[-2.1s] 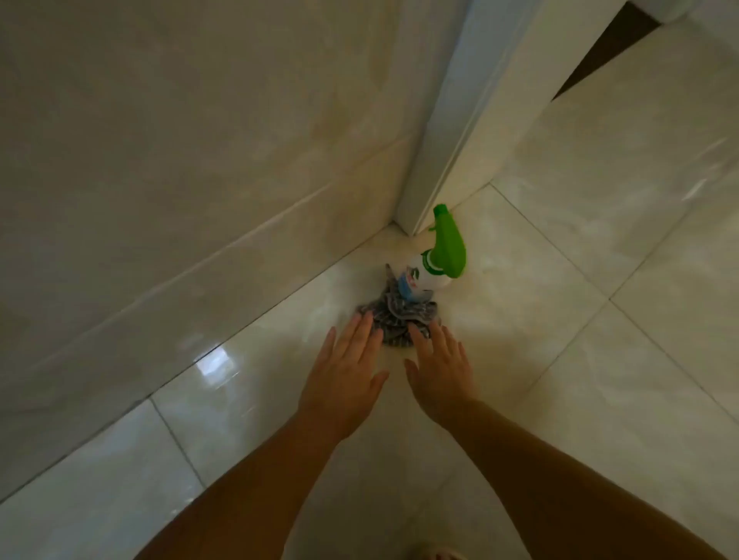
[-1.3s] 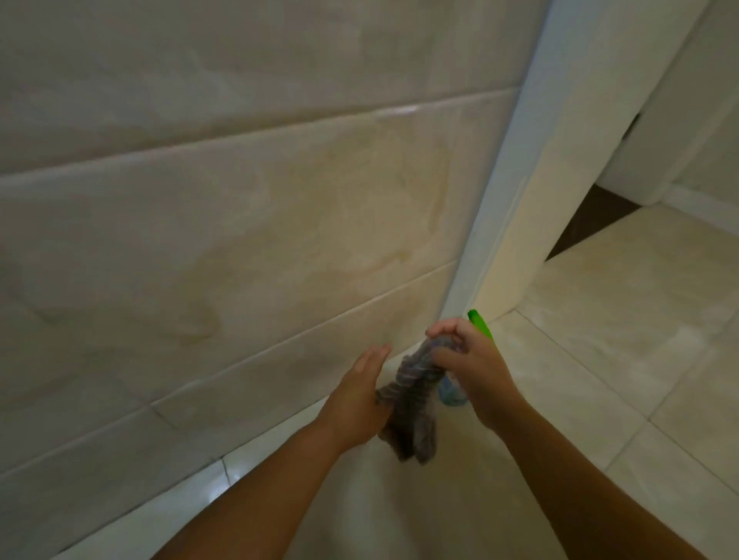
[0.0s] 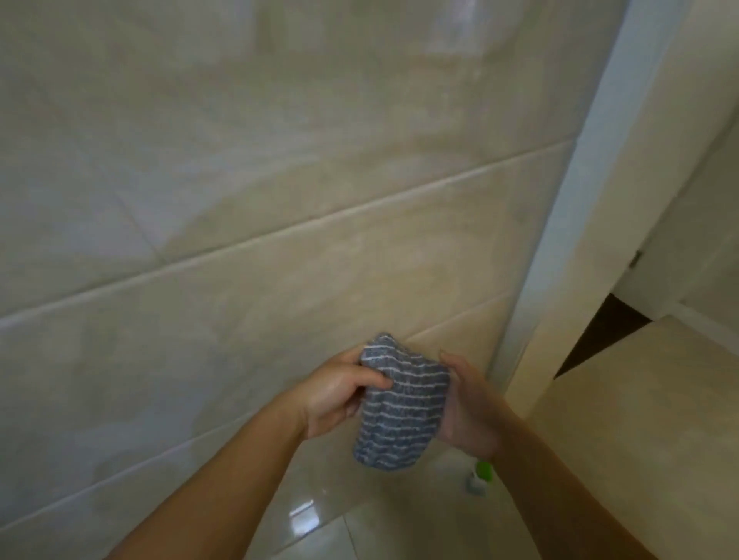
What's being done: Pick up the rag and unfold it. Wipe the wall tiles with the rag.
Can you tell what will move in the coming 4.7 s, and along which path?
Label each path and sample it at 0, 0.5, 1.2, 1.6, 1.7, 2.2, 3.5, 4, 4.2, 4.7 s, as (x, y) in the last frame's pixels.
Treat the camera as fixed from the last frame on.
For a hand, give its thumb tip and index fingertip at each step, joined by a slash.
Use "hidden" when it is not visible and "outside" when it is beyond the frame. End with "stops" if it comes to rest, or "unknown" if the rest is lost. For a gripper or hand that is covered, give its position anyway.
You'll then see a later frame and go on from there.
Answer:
gray striped rag: (400, 404) (305, 222) outside outside outside hidden hidden hidden hidden hidden
left hand: (388, 381)/(401, 354) (226, 93)/(207, 132) unknown
right hand: (431, 351)/(395, 361) (418, 125)/(387, 136) outside outside outside unknown

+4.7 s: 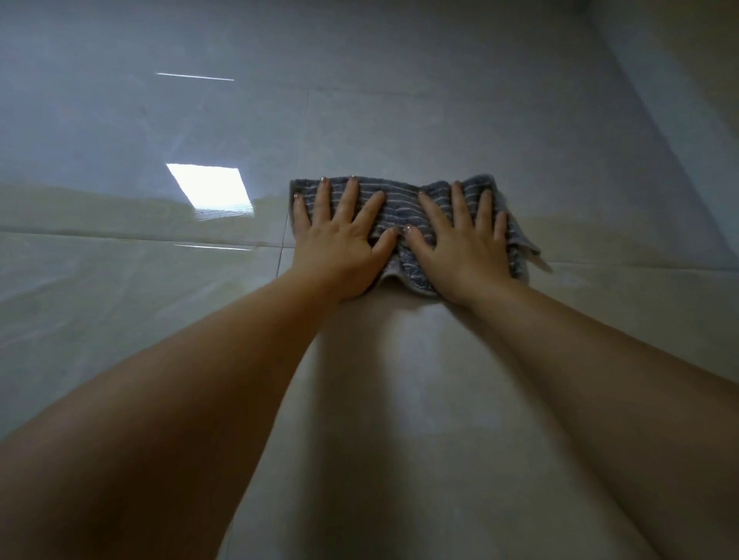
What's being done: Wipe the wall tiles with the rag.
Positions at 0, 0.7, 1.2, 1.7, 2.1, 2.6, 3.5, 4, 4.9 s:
gray striped rag: (406, 234) (377, 226) (457, 243) (569, 246) (631, 290) (595, 283) (708, 422) (714, 423) (601, 370)
left hand: (396, 227)/(379, 188) (359, 219)/(350, 181) (452, 238)/(433, 194) (580, 242)/(554, 198) (644, 294)/(608, 243) (604, 283)/(571, 235) (718, 431)/(662, 357) (727, 437)/(672, 359) (604, 393)/(563, 328)
right hand: (408, 228)/(423, 190) (378, 219)/(393, 184) (463, 239)/(476, 199) (585, 242)/(595, 205) (646, 289)/(655, 249) (603, 277)/(622, 238) (728, 420)/(729, 360) (736, 424)/outside (602, 375)/(619, 326)

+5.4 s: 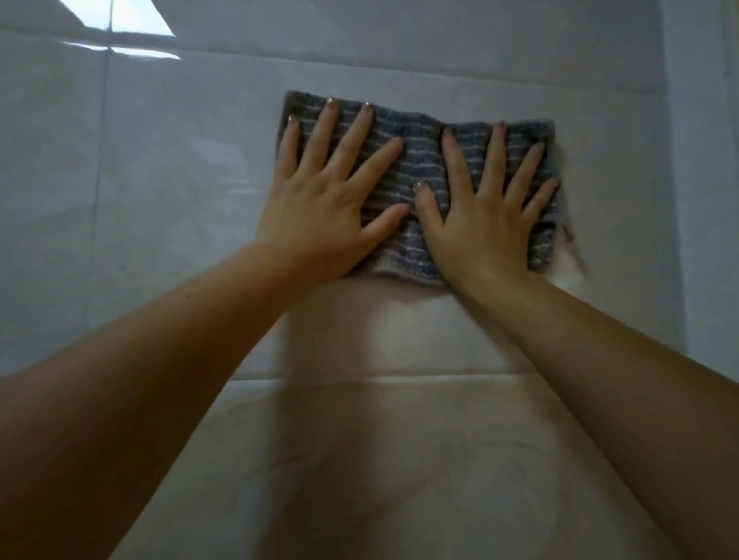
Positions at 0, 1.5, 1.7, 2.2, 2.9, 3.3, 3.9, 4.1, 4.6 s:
gray striped rag: (418, 191) (191, 265) (197, 317) (406, 307) (551, 319) (371, 301) (27, 227) outside outside
left hand: (402, 206)/(391, 138) (159, 287)/(155, 209) (178, 337)/(170, 260) (395, 325)/(381, 251) (532, 335)/(523, 265) (334, 320)/(328, 246) outside outside outside
right hand: (423, 188)/(453, 133) (186, 270)/(209, 207) (198, 318)/(218, 253) (410, 306)/(430, 245) (555, 314)/(590, 263) (363, 294)/(399, 234) (8, 216)/(69, 148) outside/(34, 137) outside/(11, 80)

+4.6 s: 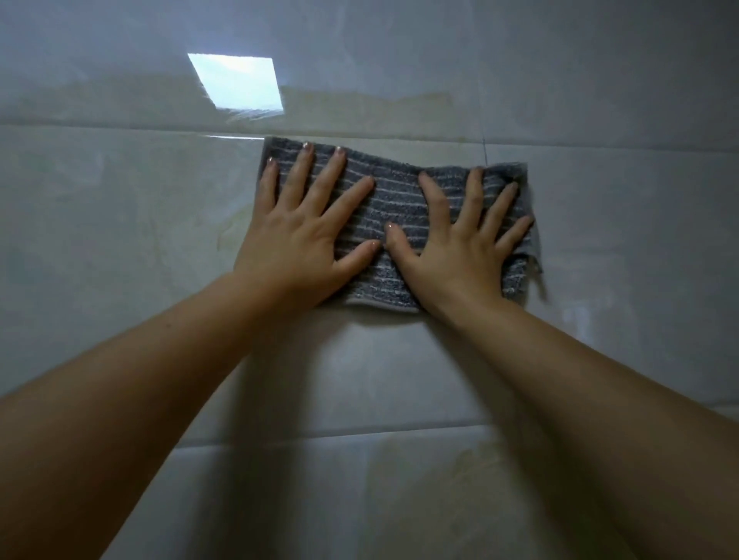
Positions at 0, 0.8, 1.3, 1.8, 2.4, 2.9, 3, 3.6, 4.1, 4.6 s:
gray striped rag: (394, 229) (375, 188) (307, 161) (351, 160) (331, 194) (191, 136) (150, 166) (124, 112) (33, 199) (2, 144)
left hand: (372, 240)/(361, 176) (359, 202)/(344, 141) (287, 164)/(281, 115) (328, 152)/(321, 102) (300, 196)/(294, 142) (139, 135)/(142, 78) (102, 158)/(112, 100) (70, 101)/(70, 46) outside outside
right hand: (392, 231)/(424, 178) (379, 181)/(395, 119) (306, 161)/(309, 106) (347, 151)/(366, 98) (320, 188)/(343, 127) (160, 130)/(195, 73) (127, 154)/(154, 94) (86, 99)/(136, 47) outside/(17, 122) outside

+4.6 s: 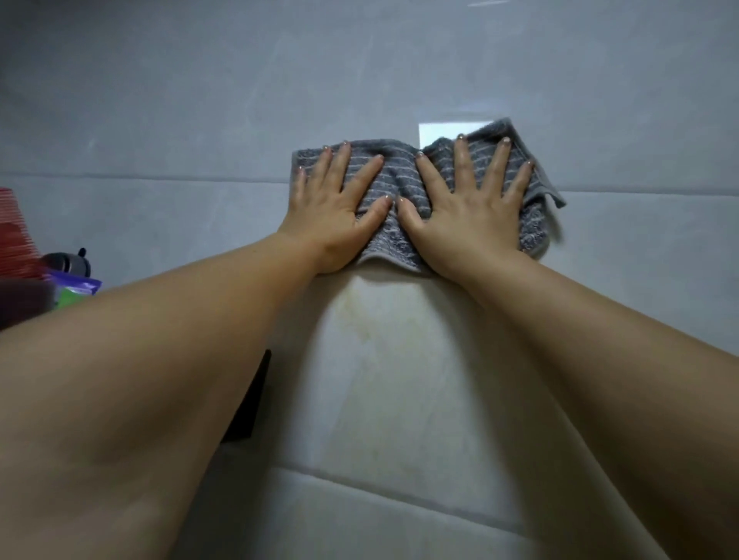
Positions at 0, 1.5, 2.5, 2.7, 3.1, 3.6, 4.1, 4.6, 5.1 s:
gray striped rag: (416, 204) (444, 182) (550, 327) (648, 334) (514, 362) (428, 408) (624, 473) (463, 421) (516, 453)
left hand: (383, 200)/(376, 157) (407, 180)/(399, 138) (518, 322)/(498, 258) (589, 333)/(569, 265) (449, 360)/(441, 293) (387, 409)/(375, 335) (563, 468)/(537, 379) (412, 423)/(401, 348) (493, 460)/(470, 371)
right hand: (400, 197)/(423, 148) (427, 176)/(452, 127) (550, 326)/(564, 259) (633, 332)/(658, 266) (489, 357)/(526, 292) (423, 410)/(451, 340) (611, 470)/(638, 387) (454, 419)/(489, 345) (536, 455)/(563, 378)

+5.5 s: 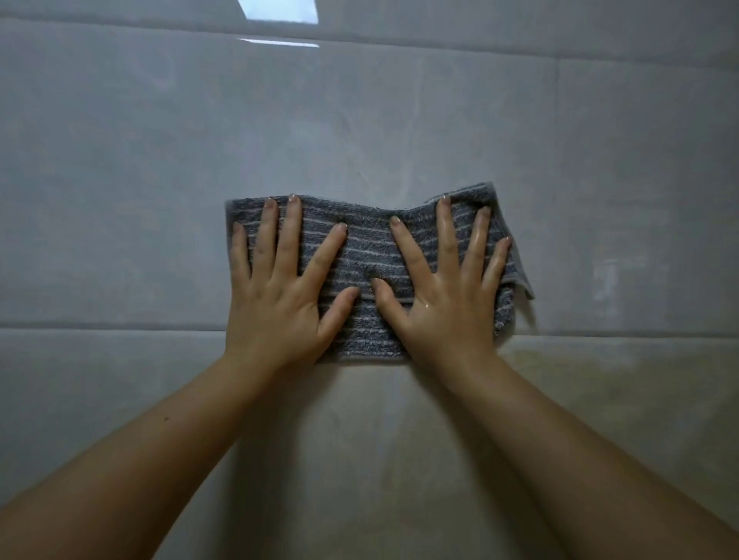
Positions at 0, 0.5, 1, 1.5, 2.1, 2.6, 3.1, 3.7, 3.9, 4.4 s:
gray striped rag: (372, 279) (458, 266) (441, 399) (430, 394) (428, 405) (324, 391) (234, 362) (128, 370) (83, 474) (65, 382)
left hand: (356, 284)/(340, 222) (445, 263)/(421, 216) (422, 393)/(412, 333) (410, 396)/(399, 337) (405, 402)/(392, 343) (282, 391)/(272, 334) (196, 356)/(184, 298) (89, 369)/(70, 309) (57, 473)/(36, 410) (21, 400)/(6, 339)
right hand: (389, 278)/(410, 217) (464, 264)/(491, 214) (437, 393)/(467, 335) (432, 392)/(462, 340) (429, 401)/(465, 348) (312, 390)/(341, 332) (222, 357)/(251, 299) (113, 371)/(136, 310) (77, 479)/(91, 414) (38, 398)/(69, 336)

